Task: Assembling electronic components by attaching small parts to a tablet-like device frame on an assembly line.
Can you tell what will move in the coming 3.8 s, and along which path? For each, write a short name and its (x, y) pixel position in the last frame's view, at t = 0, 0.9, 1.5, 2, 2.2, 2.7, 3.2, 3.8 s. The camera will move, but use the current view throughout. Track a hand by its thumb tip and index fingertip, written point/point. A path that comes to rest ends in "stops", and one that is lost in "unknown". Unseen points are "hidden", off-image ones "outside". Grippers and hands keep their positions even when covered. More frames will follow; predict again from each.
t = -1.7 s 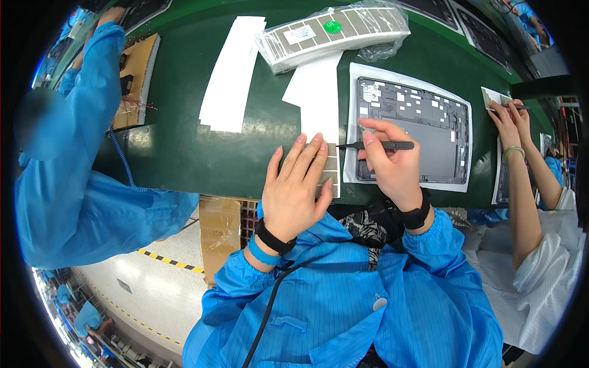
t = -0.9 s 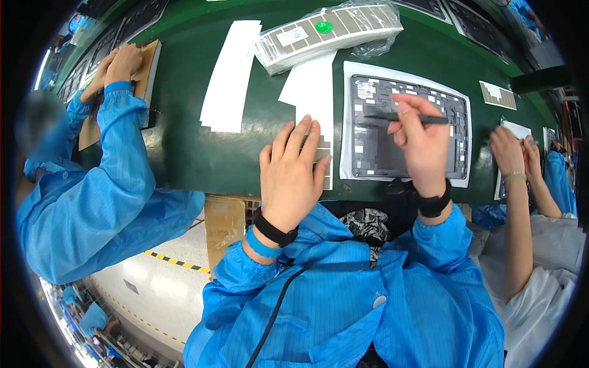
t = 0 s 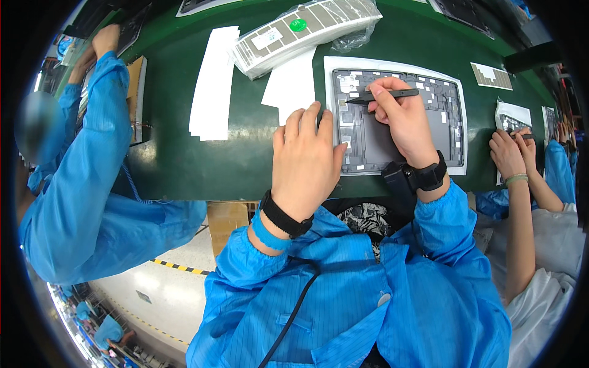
black tweezers: (385, 96) (394, 94) (351, 132) (349, 132) (351, 132) (386, 145) (385, 147) (406, 142)
small gray adhesive pad: hidden hidden (314, 140) (314, 139) (313, 139) (344, 148) (344, 150) hidden
left hand: (337, 146)/(328, 114) (360, 147)/(337, 104) (308, 189)/(308, 158) (311, 190)/(310, 159) (311, 190)/(310, 158) (337, 186)/(333, 165) (338, 182)/(335, 164) (361, 180)/(344, 147)
right hand: (375, 87)/(369, 89) (383, 84)/(376, 88) (338, 124)/(339, 133) (336, 125)/(335, 129) (337, 123)/(336, 118) (377, 136)/(374, 138) (373, 139)/(372, 145) (389, 135)/(386, 142)

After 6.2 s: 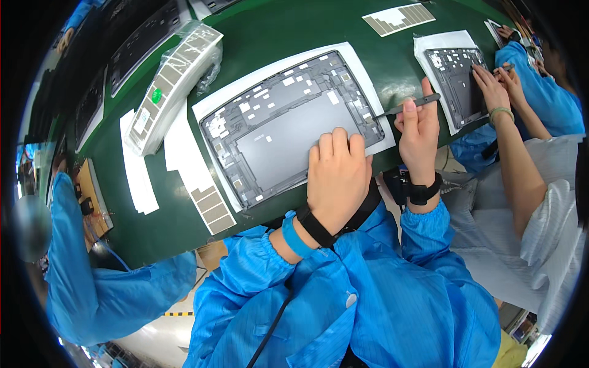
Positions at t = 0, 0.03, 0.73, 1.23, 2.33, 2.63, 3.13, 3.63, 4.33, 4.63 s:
black tweezers: (410, 105) (410, 104) (406, 102) (404, 104) (403, 104) (433, 112) (377, 139) (389, 134) (369, 127) (372, 125)
gray tablet frame on white liner: (290, 127) (290, 127) (290, 127) (290, 127) (290, 127) (290, 127) (287, 121) (291, 120) (278, 113) (288, 118)
left hand: (366, 160)/(359, 149) (365, 159)/(358, 148) (364, 157)/(356, 145) (364, 157)/(356, 145) (371, 149)/(366, 117) (354, 164)/(337, 122) (244, 185)/(221, 170) (231, 173)/(220, 167) (200, 148)/(215, 147) (223, 159)/(229, 170)
right hand: (408, 99)/(421, 80) (407, 99)/(421, 79) (404, 96)/(414, 74) (399, 99)/(411, 78) (394, 101)/(409, 76) (433, 106)/(445, 91) (363, 140)/(370, 113) (376, 127)/(390, 110) (372, 127)/(375, 125) (376, 124)/(383, 123)

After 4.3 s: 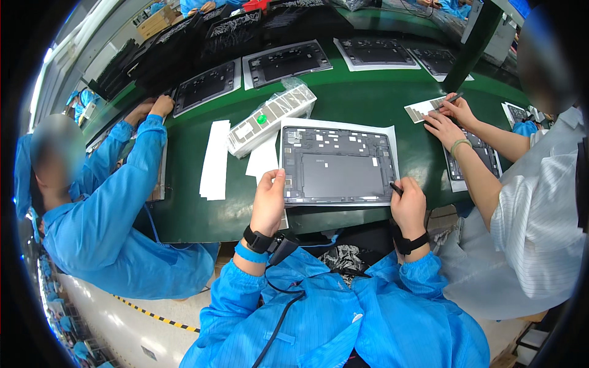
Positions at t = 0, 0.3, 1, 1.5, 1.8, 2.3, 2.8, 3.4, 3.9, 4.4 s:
black tweezers: (396, 188) (398, 188) (397, 189) (406, 184) (420, 177) (422, 191) (407, 190) (415, 194) (416, 190) (430, 179)
gray tablet frame on white liner: (337, 166) (342, 171) (338, 170) (331, 164) (330, 161) (352, 179) (360, 180) (374, 182) (372, 179) (364, 173)
gray tablet frame on white liner: (436, 62) (436, 62) (436, 62) (436, 62) (436, 62) (436, 62) (404, 51) (422, 61) (416, 63) (414, 48)
left hand: (279, 169)/(288, 174) (292, 183)/(292, 194) (291, 164)/(303, 165) (277, 158)/(290, 156) (266, 159)/(280, 157) (314, 138)/(293, 147) (374, 66)/(375, 61) (413, 65)/(408, 65) (399, 68)/(397, 64) (337, 19)/(341, 16)
right hand: (398, 188)/(400, 187) (401, 187)/(406, 186) (399, 184)/(403, 188) (396, 178)/(400, 186) (402, 168)/(396, 171) (406, 185)/(401, 191) (405, 190)/(404, 182) (415, 191)/(415, 188) (412, 189)/(412, 187) (404, 174)/(405, 173)

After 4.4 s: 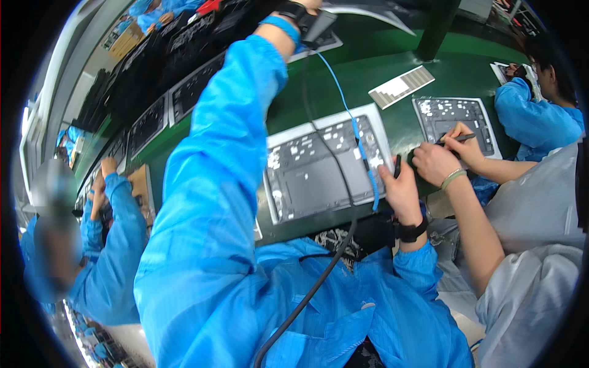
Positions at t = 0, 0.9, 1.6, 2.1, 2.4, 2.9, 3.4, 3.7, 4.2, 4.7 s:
black tweezers: (397, 167) hidden hidden hidden hidden hidden (308, 211) (250, 203) stops
gray tablet frame on white liner: (324, 167) outside (337, 6) (352, 28) (353, 32) (320, 40) stops
gray tablet frame on white liner: (364, 11) (180, 223) (274, 186) (295, 180) (298, 179) (302, 173) (298, 179) stops
left hand: (268, 2)/outside (150, 269)/(154, 248) (229, 219)/(232, 199) (253, 206)/(255, 191) (258, 205)/(258, 190) (269, 198)/(250, 182) (240, 236)/(230, 218) (246, 235)/(232, 217) (249, 233)/(223, 213) (250, 232)/(226, 213)
right hand: (364, 167)/(366, 163) outside outside (386, 19)/(390, 23) (392, 26)/(398, 25) (352, 8)/(355, 25) (302, 210)/(301, 203) (243, 203)/(248, 205) (244, 203)/(249, 205) (243, 201)/(246, 200)

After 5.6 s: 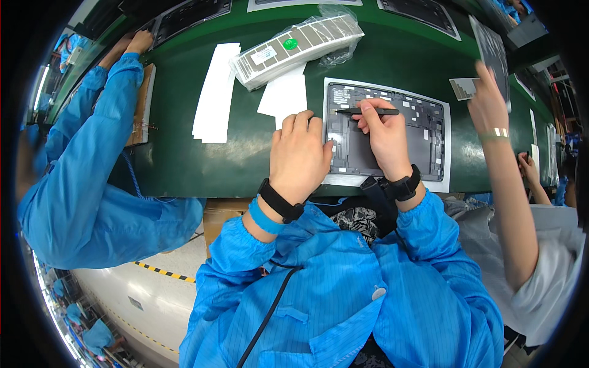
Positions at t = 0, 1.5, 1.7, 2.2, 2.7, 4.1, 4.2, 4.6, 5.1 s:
black tweezers: (368, 111) (367, 110) (394, 109) (339, 142) (318, 139) (365, 155) stops
small gray adhesive pad: hidden hidden hidden (302, 148) (288, 145) (330, 148) stops
left hand: (327, 143)/(318, 123) (339, 137)/(331, 111) (337, 137)/(329, 111) (293, 181)/(285, 148) (297, 184)/(300, 168) (327, 183)/(322, 164) (327, 182)/(322, 164) (327, 182)/(321, 165) (327, 180)/(322, 159)
right hand: (363, 102)/(356, 104) (362, 103)/(357, 107) (393, 99)/(384, 102) (332, 139)/(329, 141) (311, 136)/(310, 139) (361, 148)/(356, 151) stops

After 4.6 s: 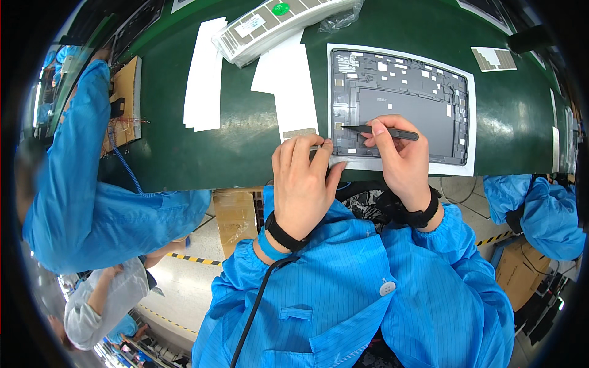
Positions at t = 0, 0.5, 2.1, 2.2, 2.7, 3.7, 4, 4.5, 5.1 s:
black tweezers: (381, 132) (381, 131) (435, 147) (418, 145) (359, 123) (359, 125) (360, 125) (361, 127) (498, 122)
small gray adhesive pad: (338, 125) (338, 125) (358, 147) (358, 147) hidden hidden hidden hidden hidden
small gray adhesive pad: hidden hidden hidden hidden (316, 133) (316, 133) (316, 132) (315, 131) (471, 122)
left hand: (337, 165)/(330, 146) (336, 163)/(330, 139) (305, 163)/(283, 126) (304, 162)/(282, 125) (310, 158)/(300, 122) unknown
right hand: (375, 124)/(369, 125) (374, 125)/(369, 126) (446, 147)/(417, 128) (438, 140)/(400, 121) (348, 117)/(347, 124) (347, 118)/(345, 124) (350, 118)/(346, 122) (349, 119)/(342, 116) (510, 118)/(506, 105)

